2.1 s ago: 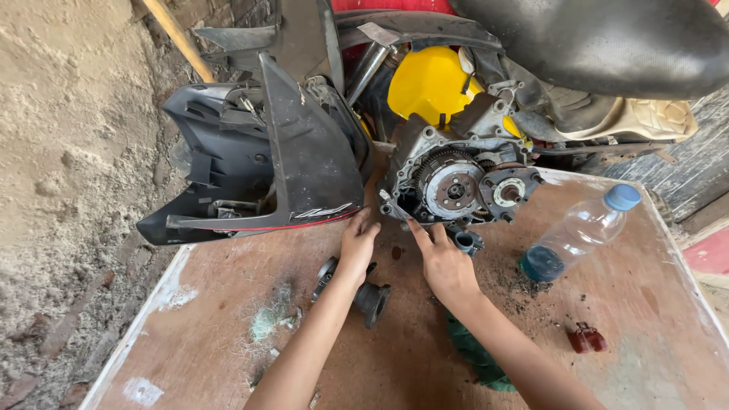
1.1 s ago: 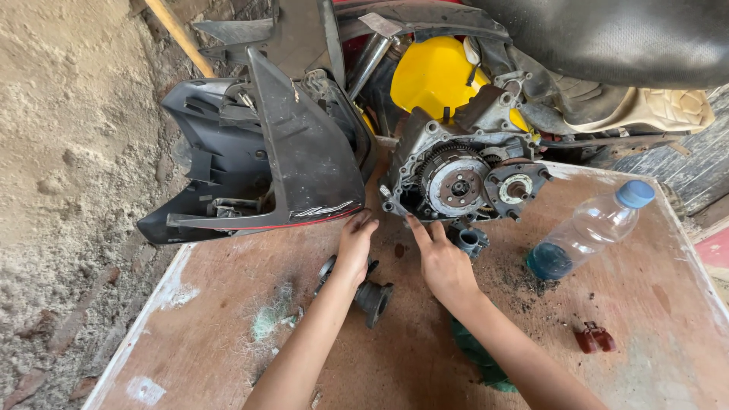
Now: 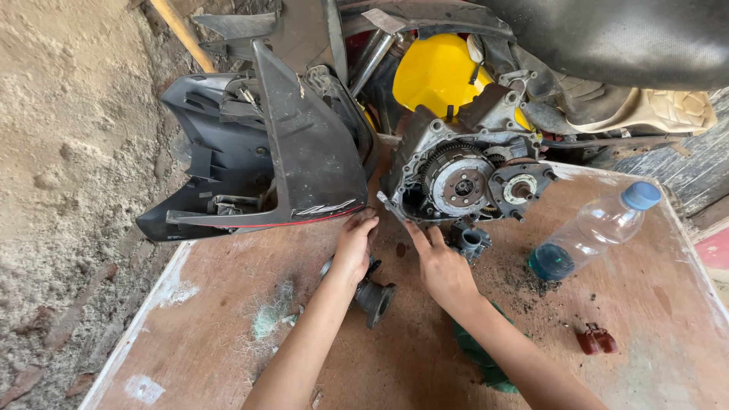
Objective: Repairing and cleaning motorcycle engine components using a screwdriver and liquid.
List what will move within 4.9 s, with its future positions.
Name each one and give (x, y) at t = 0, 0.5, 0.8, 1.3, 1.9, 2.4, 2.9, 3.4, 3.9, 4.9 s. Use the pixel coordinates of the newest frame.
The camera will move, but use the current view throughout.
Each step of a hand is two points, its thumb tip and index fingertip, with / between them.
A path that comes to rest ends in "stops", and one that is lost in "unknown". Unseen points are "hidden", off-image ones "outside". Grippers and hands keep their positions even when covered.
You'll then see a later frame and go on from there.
clear-handled toothbrush: (400, 216) (402, 213) (404, 213) (421, 226) (421, 220) (419, 220) (420, 219) (422, 220) (423, 224) (404, 212)
right hand: (429, 254)/(409, 221) (431, 251)/(412, 218) (432, 249)/(415, 219) (451, 261)/(430, 230) (453, 254)/(430, 222) (453, 250)/(429, 223) (456, 251)/(432, 223) (458, 252)/(433, 224) (459, 255)/(434, 229) (437, 241)/(415, 216)

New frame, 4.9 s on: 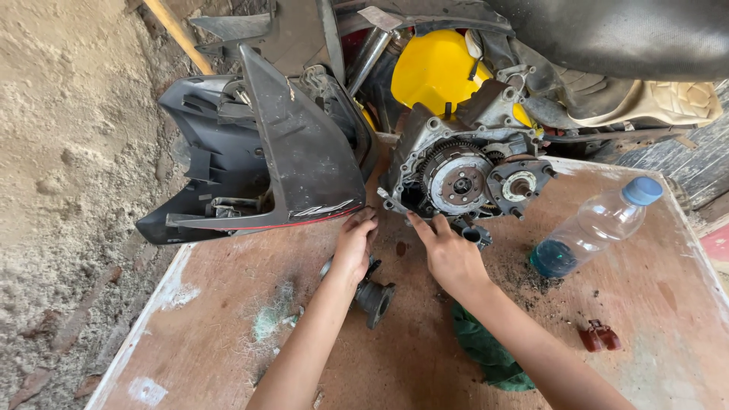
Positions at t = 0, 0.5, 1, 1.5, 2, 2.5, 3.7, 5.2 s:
clear-handled toothbrush: (402, 211) (398, 215) (395, 216) (394, 218) (394, 219) (405, 228) (422, 225) (411, 210)
right hand: (435, 239)/(413, 214) (433, 248)/(408, 220) (428, 245)/(404, 221) (427, 247)/(404, 225) (426, 248)/(402, 227) (443, 249)/(415, 232) (467, 246)/(436, 230) (453, 240)/(425, 215)

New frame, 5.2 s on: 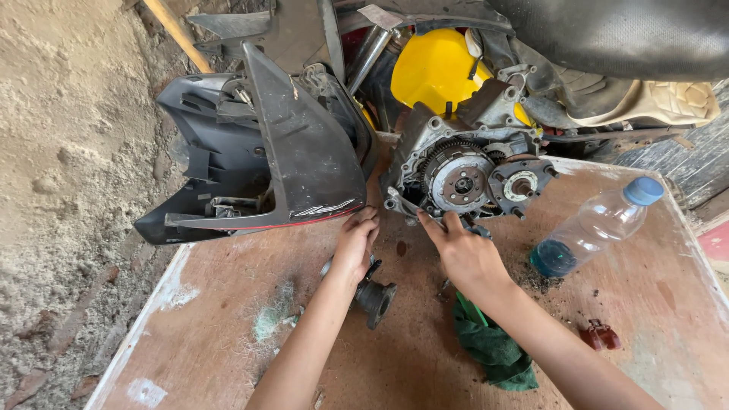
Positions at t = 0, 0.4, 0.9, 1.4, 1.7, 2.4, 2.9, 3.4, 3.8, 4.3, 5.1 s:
clear-handled toothbrush: (412, 210) (407, 203) (411, 192) (403, 211) (410, 213) (413, 206) (415, 212) (419, 216) (420, 217) (444, 224) (417, 214)
left hand: (377, 222)/(371, 207) (376, 224)/(370, 208) (377, 223)/(371, 208) (377, 224)/(372, 208) (377, 222)/(372, 207) (377, 222)/(372, 207) (378, 224)/(373, 206) (380, 222)/(374, 206) (386, 224)/(375, 205) (414, 236)/(396, 177) (404, 224)/(400, 174)
right hand: (454, 239)/(426, 214) (445, 230)/(419, 210) (448, 224)/(422, 197) (438, 243)/(412, 216) (448, 244)/(421, 214) (453, 238)/(425, 209) (455, 243)/(427, 214) (460, 252)/(431, 218) (460, 250)/(431, 216) (477, 255)/(458, 228) (448, 241)/(426, 214)

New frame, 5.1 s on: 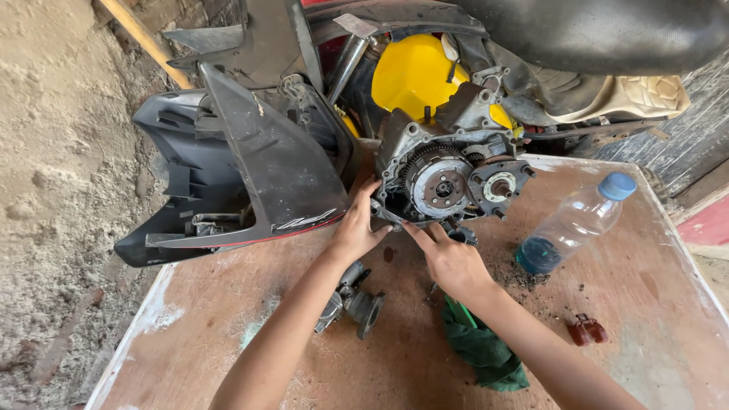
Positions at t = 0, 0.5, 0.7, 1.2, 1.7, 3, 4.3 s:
clear-handled toothbrush: (399, 221) (396, 223) (399, 217) (414, 237) (415, 231) (425, 296) (445, 354)
left hand: (389, 231)/(380, 181) (389, 231)/(380, 181) (390, 232)/(380, 181) (390, 234)/(381, 185) (393, 227)/(385, 180) (400, 253)/(386, 198) (546, 263)/(551, 217)
right hand: (431, 246)/(407, 220) (431, 247)/(405, 221) (435, 245)/(411, 217) (437, 261)/(421, 233) (430, 246)/(419, 219) (471, 337)/(449, 296) (553, 256)/(613, 222)

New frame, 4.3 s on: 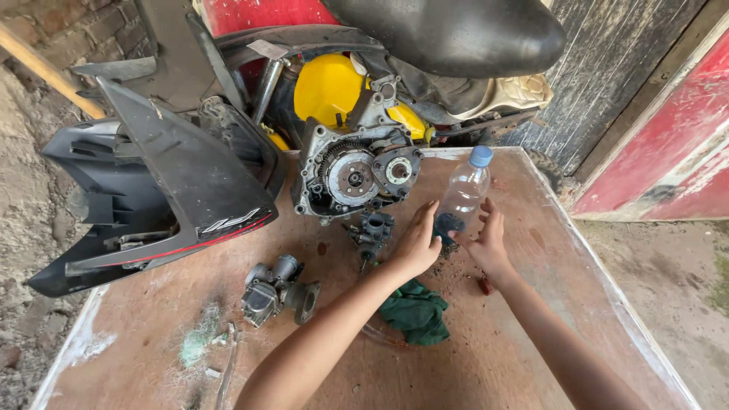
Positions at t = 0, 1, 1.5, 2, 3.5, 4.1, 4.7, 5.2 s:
clear plastic bottle with blue cap: (462, 198) (388, 236) (364, 265) (370, 257) (350, 259) (365, 255) (450, 206) (452, 183)
left hand: (438, 237)/(437, 199) (397, 263)/(383, 242) (349, 260)/(349, 258) (349, 245)/(358, 254) (337, 255)/(337, 258) (370, 271)/(351, 257) (462, 257)/(432, 224) (440, 225)/(430, 190)
right hand: (447, 232)/(488, 200) (398, 281)/(399, 227) (355, 274)/(373, 253) (357, 262)/(378, 246) (345, 258)/(360, 240) (366, 280)/(365, 238) (443, 242)/(468, 205) (437, 207)/(463, 187)

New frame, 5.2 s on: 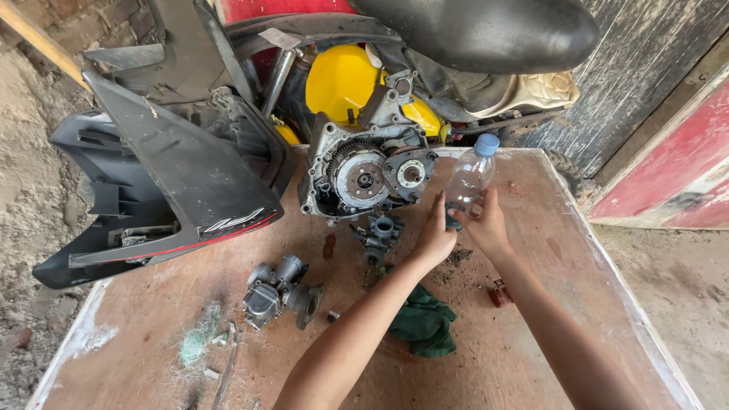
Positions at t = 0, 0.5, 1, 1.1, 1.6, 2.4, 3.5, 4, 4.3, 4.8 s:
clear-handled toothbrush: (353, 351) (354, 345) (354, 340) (351, 338) (347, 241) (330, 219) (331, 225) (328, 220) (325, 221) (315, 224)
left hand: (452, 230)/(443, 192) (419, 255)/(424, 236) (295, 233)/(290, 212) (293, 228)/(286, 207) (302, 210)/(293, 196) (297, 201)/(294, 197) stops
right hand: (449, 211)/(477, 190) (460, 251)/(471, 222) (372, 348)/(380, 334) (373, 346)/(379, 335) (371, 258)/(372, 250) (354, 247)/(350, 228) (363, 256)/(356, 235) (367, 253)/(355, 231) (366, 255)/(354, 233) (354, 257)/(345, 236)

